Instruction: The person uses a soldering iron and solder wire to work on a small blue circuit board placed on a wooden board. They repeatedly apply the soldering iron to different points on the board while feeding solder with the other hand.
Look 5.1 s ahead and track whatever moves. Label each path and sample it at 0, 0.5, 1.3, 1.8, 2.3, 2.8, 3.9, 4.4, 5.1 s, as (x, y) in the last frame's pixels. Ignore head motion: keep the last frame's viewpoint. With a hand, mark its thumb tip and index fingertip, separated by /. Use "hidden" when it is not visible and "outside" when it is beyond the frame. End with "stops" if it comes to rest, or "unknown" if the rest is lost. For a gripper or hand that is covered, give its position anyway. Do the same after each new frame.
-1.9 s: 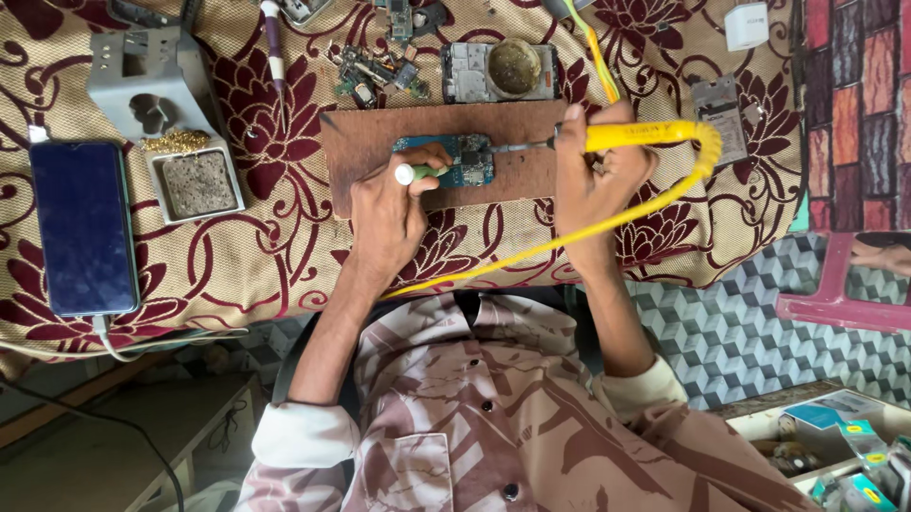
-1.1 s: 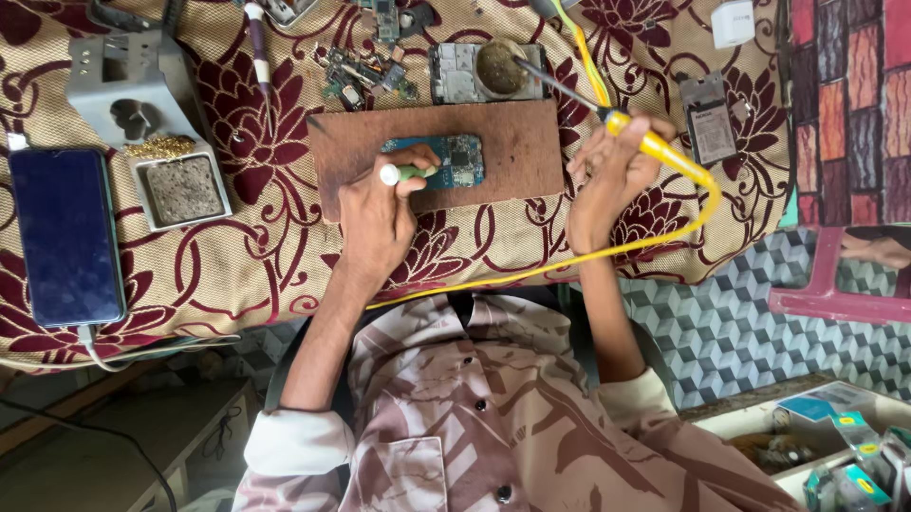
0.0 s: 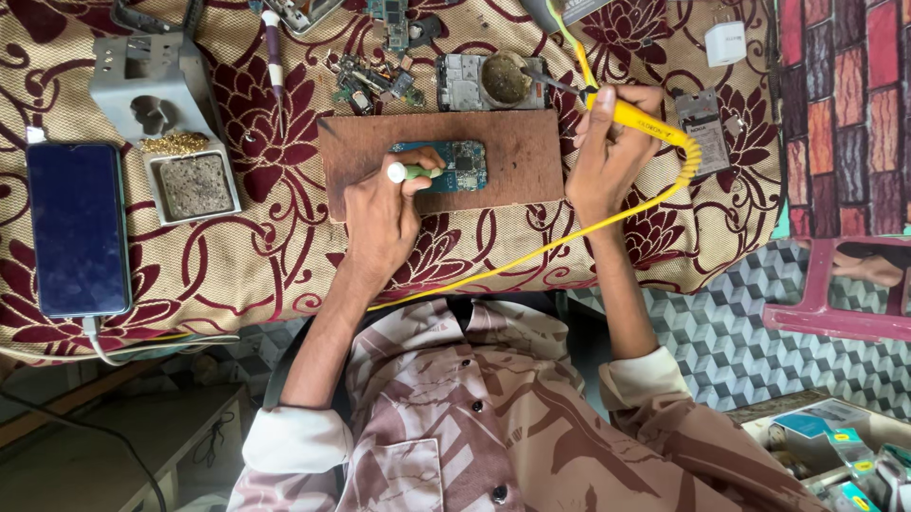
yellow soldering iron: (612, 108) (590, 115) (581, 92) (601, 105) (627, 146) (598, 184) (593, 185) (592, 190) (590, 204)
right hand: (606, 92)/(602, 103) (575, 101)/(570, 109) (559, 80)/(559, 84) (589, 87)/(589, 96) (662, 148)/(631, 138) (627, 178)/(603, 173) (614, 178)/(590, 173) (614, 181)/(592, 177) (611, 191)/(595, 188)

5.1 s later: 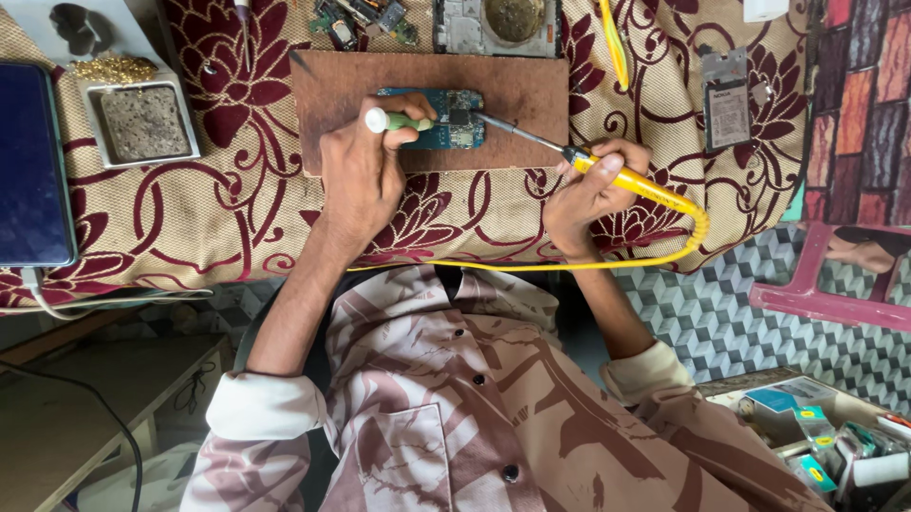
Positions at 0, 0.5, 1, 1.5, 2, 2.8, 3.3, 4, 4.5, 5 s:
yellow soldering iron: (595, 168) (583, 137) (588, 83) (579, 153) (640, 127) (599, 80) (599, 84) (618, 128) (597, 158) (584, 154)
right hand: (619, 155)/(601, 150) (567, 102)/(571, 121) (551, 58)/(569, 86) (554, 133)/(566, 147) (657, 129)/(655, 116) (586, 74)/(596, 67) (584, 75)/(590, 69) (650, 123)/(621, 112) (622, 150)/(604, 147) (603, 149)/(589, 147)

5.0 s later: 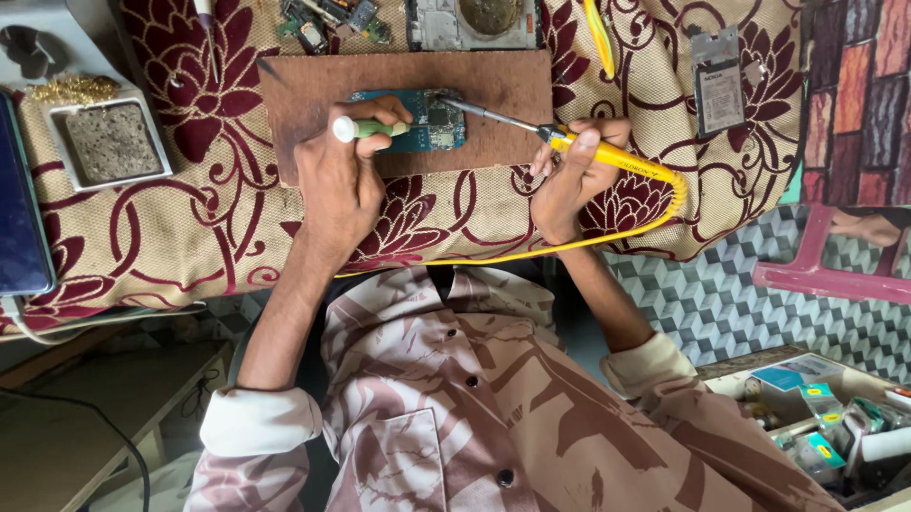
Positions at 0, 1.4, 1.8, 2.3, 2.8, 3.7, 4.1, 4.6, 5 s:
yellow soldering iron: (572, 144) (564, 158) (563, 168) (562, 167) (549, 181) (570, 165) (567, 170) (570, 165) (572, 161)
right hand: (591, 138)/(578, 136) (577, 145)/(575, 150) (577, 170)/(568, 158) (569, 166)/(567, 155) (555, 185)/(556, 165) (591, 163)/(580, 153) (586, 169)/(577, 155) (592, 162)/(576, 151) (593, 156)/(580, 149)

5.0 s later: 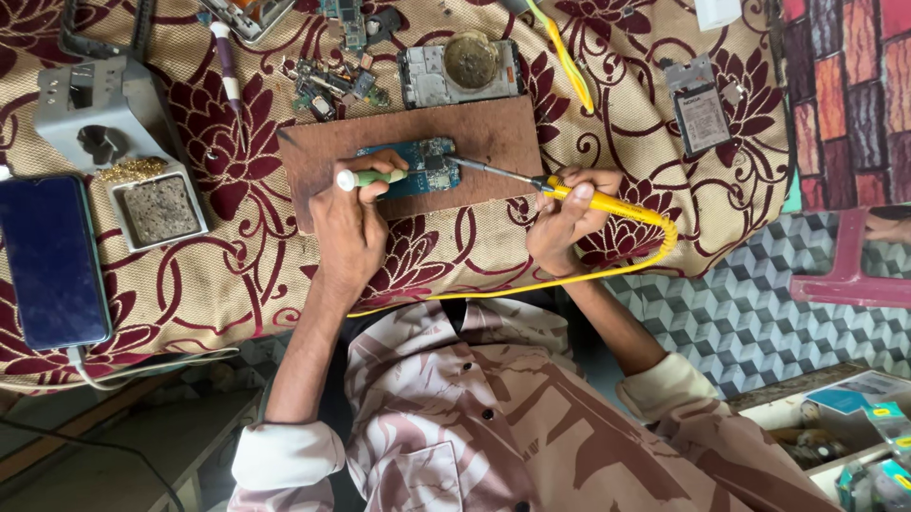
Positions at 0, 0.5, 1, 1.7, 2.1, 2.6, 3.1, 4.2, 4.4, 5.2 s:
yellow soldering iron: (569, 193) (568, 189) (568, 183) (557, 180) (552, 175) (542, 168) (541, 149) (550, 161) (547, 168) (570, 172)
green screwdriver with white cap: (367, 178) (365, 173) (366, 167) (362, 165) (364, 158) (357, 146) (350, 130) (352, 149) (356, 157) (383, 160)
left hand: (365, 172)/(381, 168) (365, 167)/(378, 163) (368, 166)/(376, 163) (360, 170)/(372, 158) (357, 168)/(371, 156) (354, 151)/(367, 140) (341, 131)/(364, 112) (346, 154)/(365, 139) (352, 163)/(368, 148) (380, 169)/(395, 149)
right hand: (588, 187)/(577, 182) (584, 182)/(573, 179) (583, 175)/(573, 176) (572, 170)/(562, 169) (559, 163)/(550, 163) (544, 148)/(539, 152) (545, 120)/(544, 137) (564, 145)/(551, 143) (558, 151)/(547, 149) (567, 170)/(592, 161)

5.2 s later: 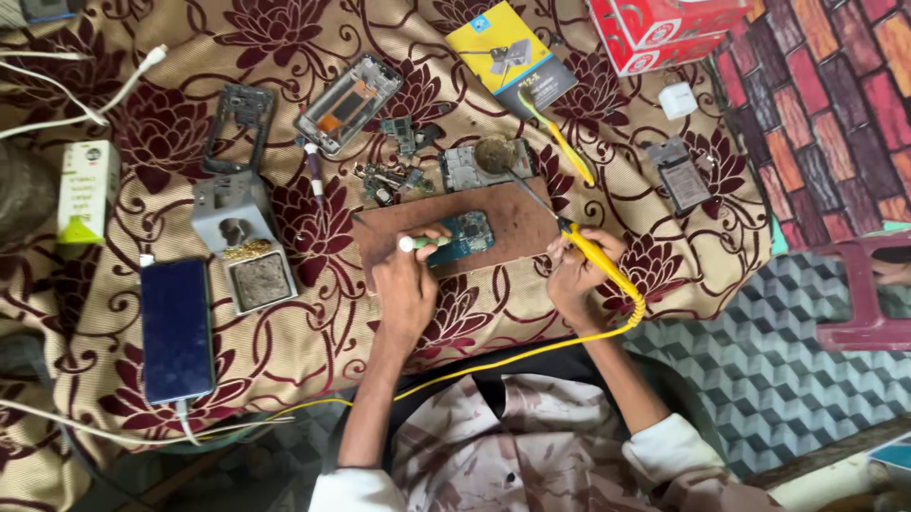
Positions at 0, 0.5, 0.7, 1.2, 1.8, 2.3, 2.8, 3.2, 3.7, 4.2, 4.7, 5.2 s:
yellow soldering iron: (578, 240) (571, 225) (575, 213) (551, 172) (539, 182) (546, 175) (549, 213) (576, 219) (590, 208) (541, 192) (524, 196) (575, 224)
green screwdriver with white cap: (421, 242) (416, 244) (414, 240) (404, 228) (398, 227) (400, 226) (399, 227) (419, 218) (403, 229) (398, 229) (401, 229) (409, 237)
left hand: (418, 249)/(431, 232) (411, 257)/(423, 238) (405, 247)/(422, 230) (399, 238)/(412, 224) (393, 234)/(410, 221) (393, 240)/(406, 216) (390, 241)/(408, 219) (410, 236)/(423, 213) (400, 244)/(414, 224) (397, 239)/(403, 218) (400, 241)/(407, 225) (407, 246)/(417, 234)
right hand: (575, 238)/(595, 229) (562, 223)/(574, 214) (567, 211)/(577, 198) (546, 160)/(549, 168) (522, 175)/(528, 172) (526, 163)/(527, 159) (539, 219)/(549, 195) (566, 215)/(573, 197) (594, 206)/(590, 191) (525, 181)/(532, 166) (508, 196)/(515, 182) (581, 214)/(572, 207)

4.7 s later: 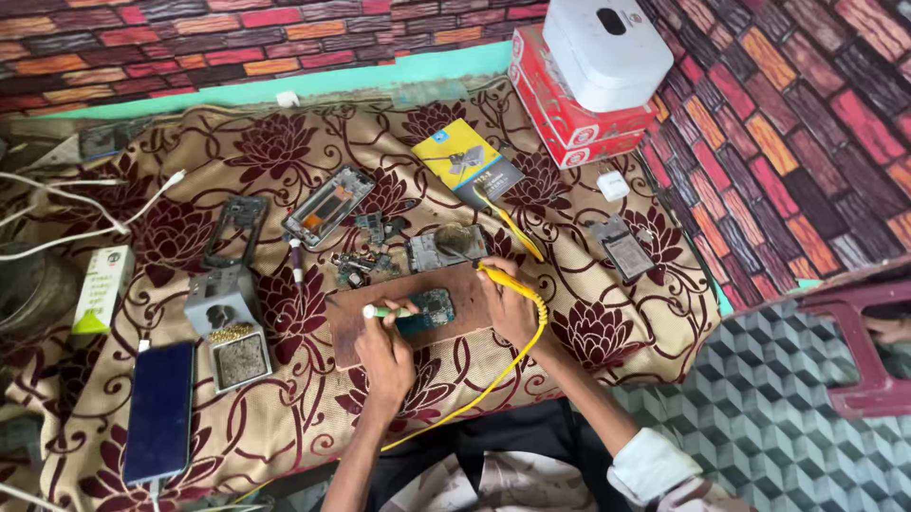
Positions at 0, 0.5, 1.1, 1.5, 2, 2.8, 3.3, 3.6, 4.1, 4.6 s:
yellow soldering iron: (497, 276) (544, 300) (538, 314) (533, 318) (532, 332) (531, 331) (525, 332) stops
green screwdriver with white cap: (384, 311) (390, 318) (389, 327) stops
left hand: (384, 323)/(390, 308) (388, 327)/(397, 316) (390, 331)/(398, 321) stops
right hand: (482, 277)/(487, 265) (548, 290)/(540, 284) (542, 307)/(534, 307) (529, 322)/(532, 309) (535, 329)/(530, 320) (530, 329)/(527, 321) stops

